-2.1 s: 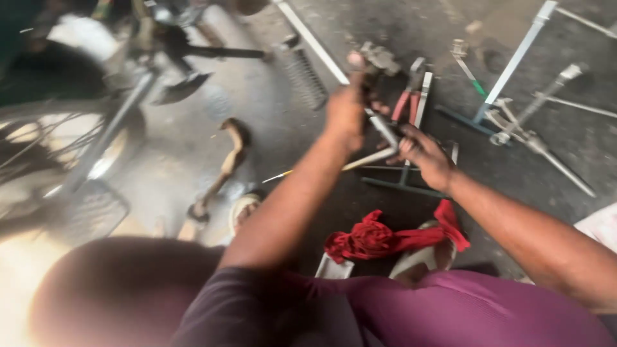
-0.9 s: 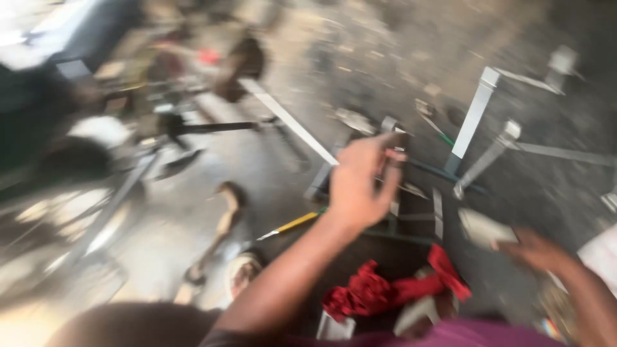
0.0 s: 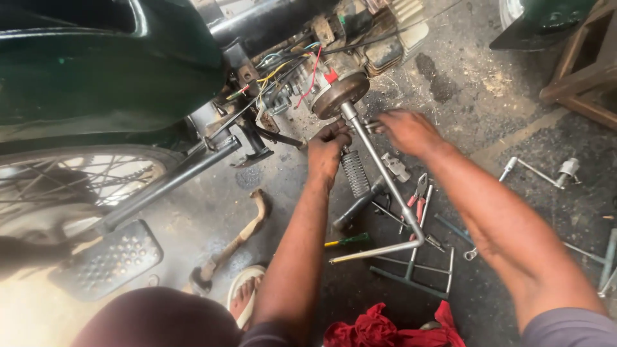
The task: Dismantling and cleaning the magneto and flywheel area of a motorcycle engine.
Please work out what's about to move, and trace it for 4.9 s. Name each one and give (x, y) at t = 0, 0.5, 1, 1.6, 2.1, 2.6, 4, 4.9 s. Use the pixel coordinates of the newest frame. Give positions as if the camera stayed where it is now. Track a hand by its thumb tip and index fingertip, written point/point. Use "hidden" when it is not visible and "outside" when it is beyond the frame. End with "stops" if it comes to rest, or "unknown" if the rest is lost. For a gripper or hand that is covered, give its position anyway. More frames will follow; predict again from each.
Y-shaped flywheel holder tool: (361, 127) (366, 117) (369, 110) (368, 109) (367, 114) (367, 113) (370, 122) (368, 120)
left hand: (346, 137)/(343, 123) (348, 127)/(340, 125) (340, 118)/(331, 130) (339, 114)/(332, 130) (338, 98)/(298, 117) (330, 101)/(320, 108) (351, 147)/(336, 123) (342, 117)/(336, 117)
right hand: (389, 128)/(377, 115) (373, 122)/(375, 112) (373, 112)/(386, 94) (372, 113)/(386, 95) (371, 118)/(384, 94) (372, 114)/(385, 90) (362, 269)/(351, 263) (361, 275)/(352, 267)

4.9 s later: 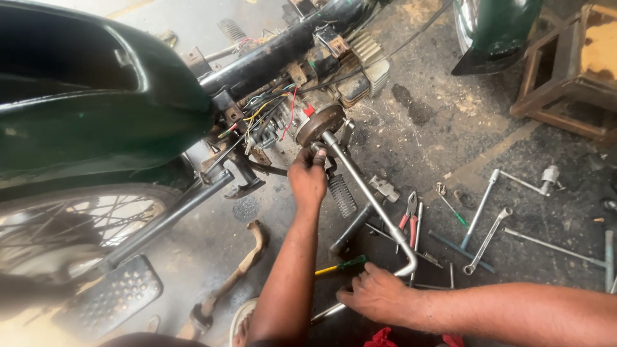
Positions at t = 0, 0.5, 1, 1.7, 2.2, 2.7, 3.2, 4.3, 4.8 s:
long L-shaped socket wrench: (385, 218) (390, 216) (403, 222) (386, 230) (383, 212) (383, 217) (380, 220) (382, 218) (390, 229)
Y-shaped flywheel holder tool: (345, 149) (350, 149) (345, 147) (342, 162) (346, 159) (351, 161) (341, 152) (360, 154) (353, 158)
left hand: (321, 149)/(316, 150) (324, 146)/(290, 137) (322, 143)/(294, 138) (320, 147)/(307, 149) (323, 152)/(315, 156) (326, 154)/(316, 154) (318, 159)/(309, 154) stops
right hand: (357, 298)/(348, 291) (371, 308)/(346, 302) (388, 294)/(380, 292) (367, 298)/(365, 295) (370, 285)/(359, 274) (361, 296)/(352, 277) (338, 149)/(344, 135) (352, 322)/(325, 287) (360, 332)/(386, 331)

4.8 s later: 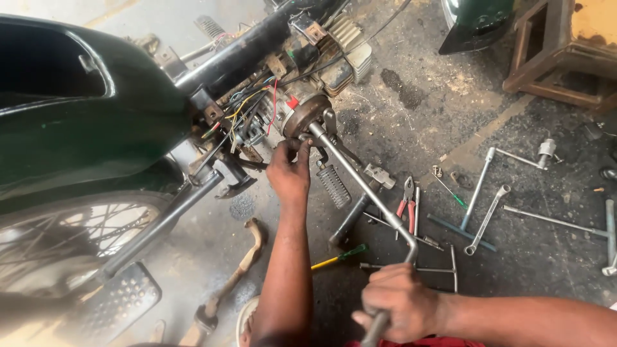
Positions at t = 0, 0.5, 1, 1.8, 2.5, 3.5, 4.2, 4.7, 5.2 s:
long L-shaped socket wrench: (388, 214) (399, 210) (392, 210) (409, 219) (389, 212) (405, 209) (396, 212) (402, 207) (409, 216)
Y-shaped flywheel holder tool: (338, 145) (346, 157) stops
left hand: (306, 141)/(297, 146) (389, 185)/(411, 205) (391, 184)/(404, 207) (424, 199)/(425, 217) (403, 198)/(406, 211) (418, 210)/(408, 205) (408, 207)/(397, 200) (418, 205)/(405, 196) (415, 206)/(402, 196)
right hand: (361, 318)/(387, 316) (431, 281)/(458, 280) (538, 182)/(528, 166) outside/(341, 319) (462, 229)/(460, 190) (424, 267)/(425, 227) (446, 281)/(464, 217) (413, 251)/(410, 238) (386, 346)/(360, 323)

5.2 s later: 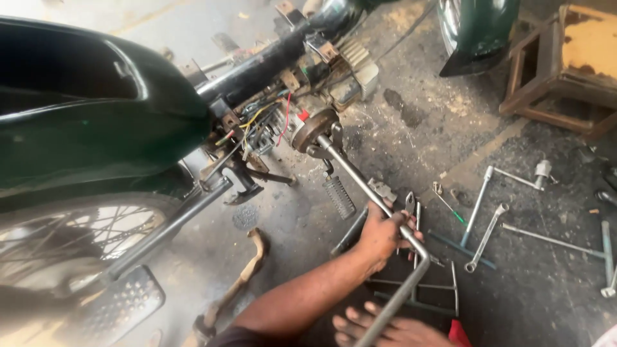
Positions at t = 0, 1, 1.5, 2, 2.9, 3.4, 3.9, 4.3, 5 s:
long L-shaped socket wrench: (398, 225) (387, 222) (389, 223) (388, 228) (406, 233) (401, 228) (403, 235) (406, 250) (403, 243)
left hand: (402, 213)/(390, 204) (393, 212)/(388, 216) (397, 206)/(392, 224) (395, 199)/(395, 217) (393, 195)/(410, 209) (391, 197)/(407, 209) (389, 201)/(405, 220) (396, 210)/(401, 235) (394, 202)/(396, 228)
right hand: outside/(352, 329) (461, 224)/(476, 207) (346, 306)/(336, 300) unknown

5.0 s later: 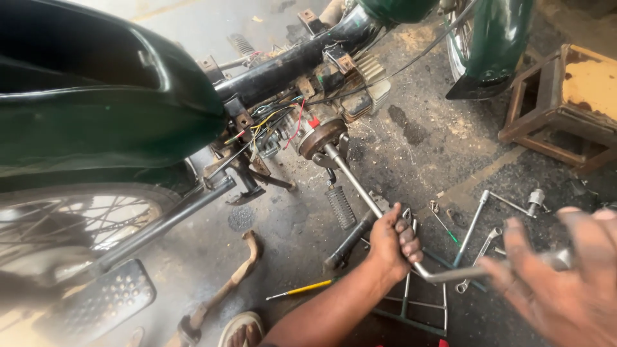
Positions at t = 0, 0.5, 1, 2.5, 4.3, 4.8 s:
long L-shaped socket wrench: (400, 243) (395, 234) (390, 230) (387, 236) (408, 273) (430, 296)
Y-shaped flywheel holder tool: (343, 164) (343, 164) (343, 164) (343, 164) (377, 205) (452, 203)
left hand: (394, 203)/(394, 228) (393, 206)/(390, 224) (383, 204)/(385, 227) (360, 214)/(391, 227) (371, 205)/(374, 191) (432, 232)/(427, 219)
right hand: (492, 271)/(522, 236) (474, 243)/(504, 246) (474, 229)/(494, 238) (462, 227)/(474, 238) unknown

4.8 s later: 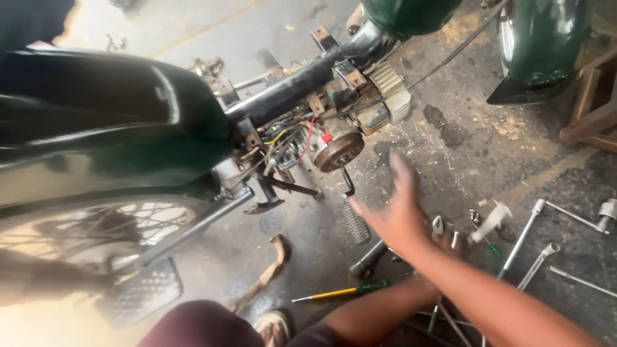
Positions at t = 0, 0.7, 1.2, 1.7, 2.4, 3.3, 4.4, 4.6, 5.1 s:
long L-shaped socket wrench: (455, 326) (461, 305) stops
Y-shaped flywheel holder tool: (487, 224) (495, 256) stops
round rusty flywheel: (339, 152) (339, 141) (330, 143) (329, 140) (331, 148) (328, 149) (340, 141) (341, 142) (329, 139)
left hand: (463, 254)/(459, 239) outside/(352, 346) outside/(314, 319) (333, 312)/(316, 294) outside (365, 331)/(342, 312) (275, 149)/(290, 145) (271, 149)/(286, 145) (271, 158)/(279, 154)
right hand: (356, 209)/(400, 161) (328, 144)/(367, 138) (309, 155)/(362, 134) (305, 155)/(355, 123) (310, 162)/(358, 139) (319, 148)/(354, 143) (319, 158)/(368, 128) (328, 150)/(365, 137) (310, 153)/(358, 124)

